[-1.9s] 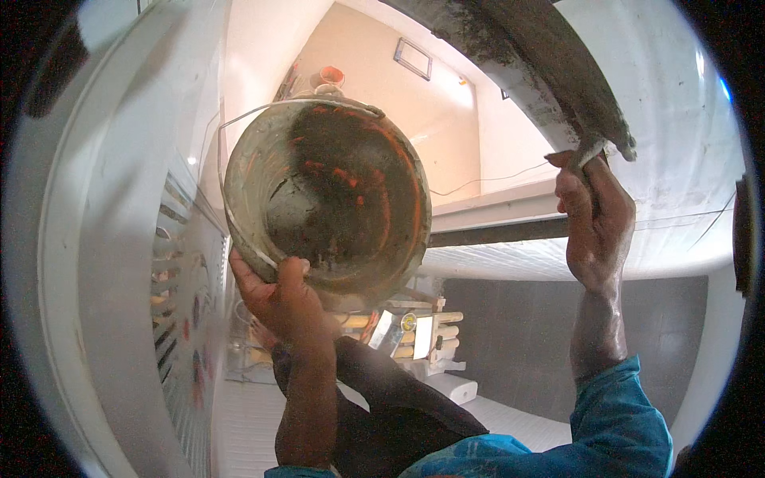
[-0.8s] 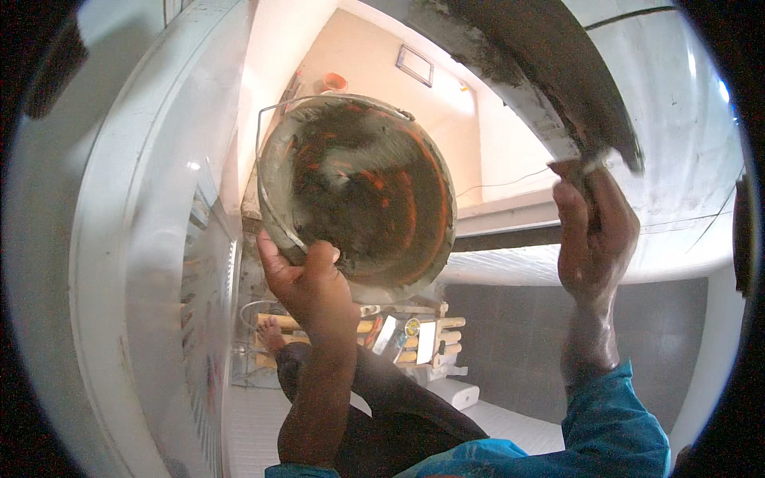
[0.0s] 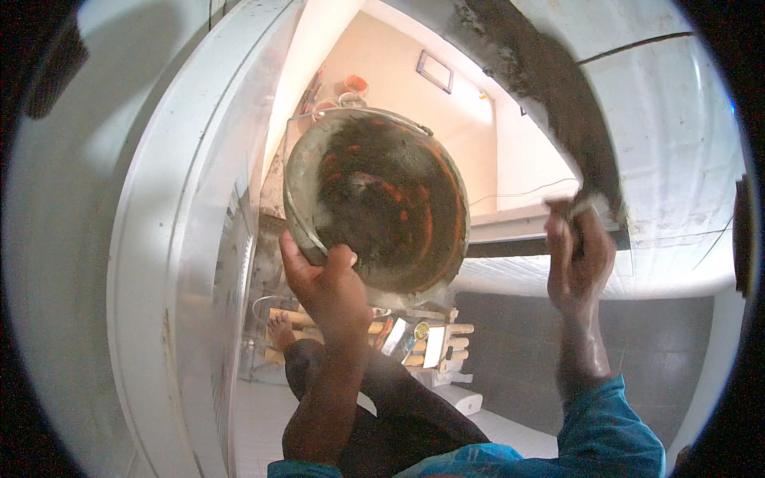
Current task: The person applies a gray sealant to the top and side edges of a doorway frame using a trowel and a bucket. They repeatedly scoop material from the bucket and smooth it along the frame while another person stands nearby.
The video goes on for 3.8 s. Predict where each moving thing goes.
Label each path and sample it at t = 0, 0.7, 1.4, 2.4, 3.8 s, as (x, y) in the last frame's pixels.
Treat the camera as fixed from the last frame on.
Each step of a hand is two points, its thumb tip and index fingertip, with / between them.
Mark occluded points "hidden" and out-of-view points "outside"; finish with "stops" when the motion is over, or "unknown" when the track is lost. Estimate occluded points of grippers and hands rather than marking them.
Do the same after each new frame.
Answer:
cement-coated bucket: (377, 206) (413, 218) (423, 239) (391, 249) (392, 281)
trowel with wooden handle: (581, 149) (502, 292) (465, 316) (501, 256) (557, 110)
left hand: (343, 250)/(299, 218) (382, 255)/(339, 224) (398, 270)/(368, 230) (369, 292)/(331, 264) (363, 328)/(341, 304)
right hand: (546, 227)/(551, 207) (529, 333)/(504, 351) (494, 342)/(492, 325) (522, 293)/(527, 276) (539, 176)/(553, 171)

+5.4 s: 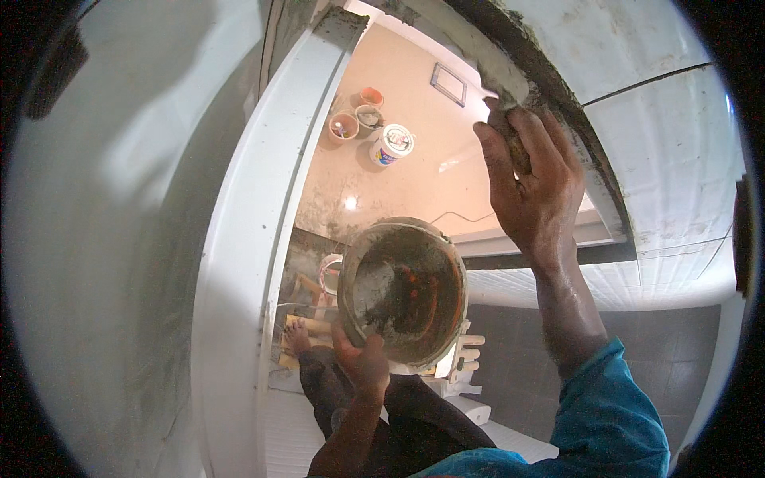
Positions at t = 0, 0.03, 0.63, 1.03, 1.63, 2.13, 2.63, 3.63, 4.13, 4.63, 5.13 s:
cement-coated bucket: (403, 294) (402, 294) (400, 289) (391, 291) (384, 278) (390, 224) (408, 225) (412, 245) (365, 286) (367, 282) (363, 288)
trowel with wooden handle: (490, 69) (489, 67) (492, 85) (498, 120) (501, 254) (475, 335) (477, 323) (542, 266) (594, 166) (653, 188) (582, 155)
left hand: (373, 338)/(350, 314) (374, 340)/(350, 315) (369, 331)/(341, 304) (355, 332)/(327, 314) (356, 314)/(323, 299) (362, 273)/(309, 248) (379, 263)/(339, 234) (378, 276)/(345, 244) (341, 314)/(310, 288) (336, 311)/(308, 283) (337, 317)/(308, 293)
right hand: (484, 137)/(501, 124) (483, 132)/(501, 121) (490, 147)/(505, 135) (506, 175)/(522, 155) (516, 311)/(504, 310) (508, 360)/(499, 375) (483, 356)/(486, 340) (547, 323)/(554, 303) (603, 256)/(615, 228) (642, 283)/(650, 258) (552, 207)/(567, 196)

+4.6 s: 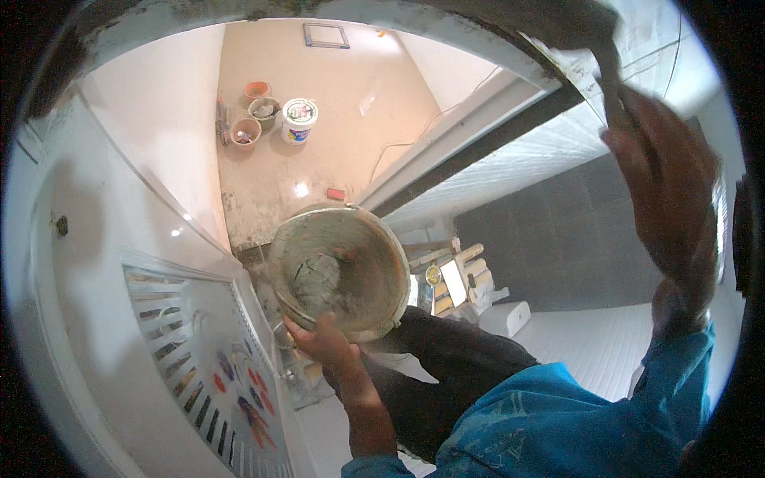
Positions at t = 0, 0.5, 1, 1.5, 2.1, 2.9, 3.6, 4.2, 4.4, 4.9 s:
cement-coated bucket: (339, 272) (339, 279) (337, 273) (375, 236) (405, 239) (324, 248) (325, 252) (334, 268) (320, 270) (323, 266)
trowel with wooden handle: (580, 30) (477, 33) (527, 28) (442, 237) (402, 268) (399, 272) (414, 288) (384, 295) (428, 311) (396, 273)
left hand: (326, 316)/(289, 305) (331, 321)/(295, 313) (325, 318)/(287, 312) (395, 322)/(323, 310) (400, 308)/(358, 282) (319, 281)/(287, 279) (319, 276)/(292, 273) (323, 302)/(293, 301) (311, 307)/(285, 300) (318, 304)/(287, 302)
right hand: (620, 141)/(615, 109) (473, 104)/(483, 83) (519, 118)/(523, 91) (477, 267)/(466, 265) (435, 282)/(433, 270) (426, 302)/(426, 288) (440, 279)/(448, 304) (425, 310)/(428, 317) (452, 311)/(460, 323) (402, 309)/(408, 302)

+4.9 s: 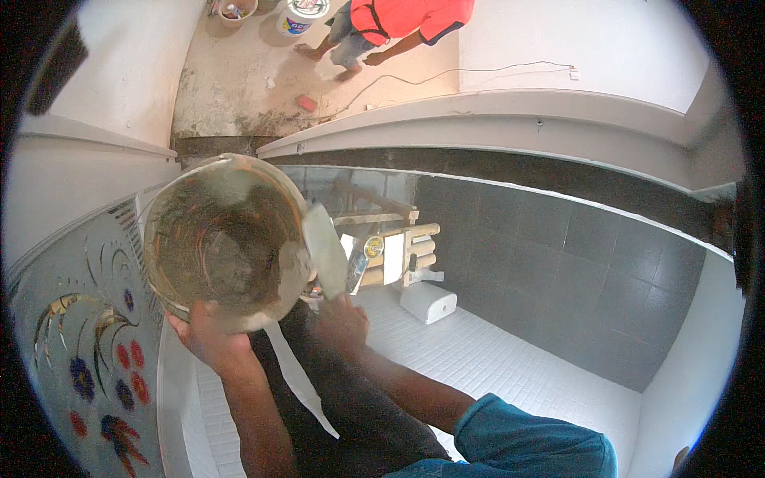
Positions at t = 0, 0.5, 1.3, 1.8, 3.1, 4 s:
cement-coated bucket: (228, 243) (229, 242) (221, 274) (235, 290) (254, 288) (254, 282)
trowel with wooden handle: (329, 265) (345, 295) (411, 344) (361, 330) (386, 333) (382, 330)
left hand: (207, 302)/(172, 283) (205, 302)/(169, 285) (200, 326)/(172, 311) (224, 340)/(191, 320) (250, 328)/(225, 313) (249, 320)/(228, 307)
right hand: (320, 317)/(329, 308) (344, 318)/(352, 298) (393, 373)/(398, 364) (345, 358)/(354, 347) (355, 327)/(361, 320) (347, 325)/(355, 317)

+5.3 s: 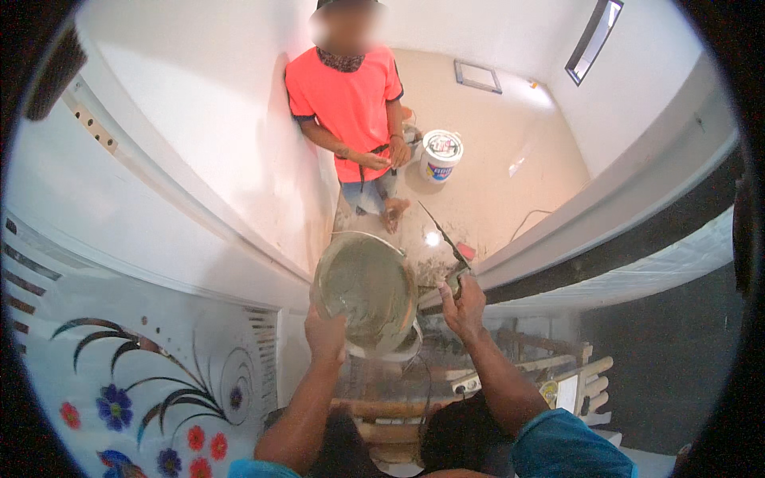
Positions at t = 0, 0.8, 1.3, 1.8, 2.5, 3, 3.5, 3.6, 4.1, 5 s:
cement-coated bucket: (365, 294) (373, 284) (370, 280) (357, 275) (346, 273) (335, 254) (321, 239) (317, 240) (339, 256) (362, 247)
trowel with wooden handle: (453, 249) (470, 238) (478, 238) (485, 233) (481, 229) (458, 263) (403, 297) (406, 287) (476, 185) hidden
left hand: (343, 317)/(329, 292) (345, 301)/(331, 275) (339, 301)/(325, 274) (330, 304)/(313, 273) (318, 301)/(300, 270) (314, 287)/(291, 262) (323, 305)/(290, 283) (322, 310)/(288, 287) (319, 295)/(288, 272) (340, 276)/(309, 253)
right hand: (438, 283)/(455, 282) (459, 275)/(466, 274) (462, 278)/(470, 272) (470, 275)/(476, 271) (469, 273)/(474, 266) (469, 310)/(481, 307) (432, 321)/(439, 310) (436, 307)/(441, 295) (511, 233)/(523, 223) unknown

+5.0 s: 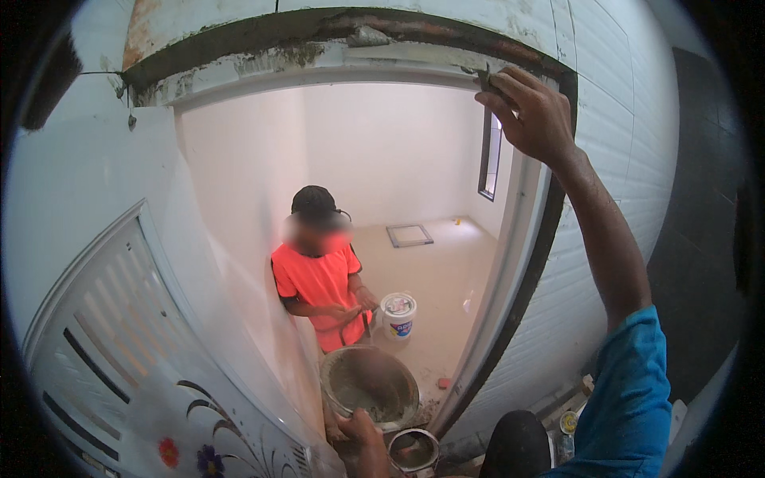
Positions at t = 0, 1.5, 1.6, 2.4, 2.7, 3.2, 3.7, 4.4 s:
trowel with wooden handle: (442, 60) (414, 39) (410, 37) (460, 39) (478, 41) (229, 46) (183, 55) (377, 40)
left hand: (359, 411)/(328, 402) (366, 421)/(337, 413) (366, 421)/(337, 413) (373, 418)/(345, 403) (372, 416)/(346, 403) (373, 416)/(347, 405) (370, 414)/(354, 407) (368, 417)/(342, 404)
right hand: (479, 98)/(483, 85) (448, 78)/(457, 58) (446, 76)/(457, 56) (431, 41)/(446, 51) (502, 70)/(506, 57) (282, 50)/(319, 67) (231, 65)/(251, 65) (431, 43)/(451, 65)

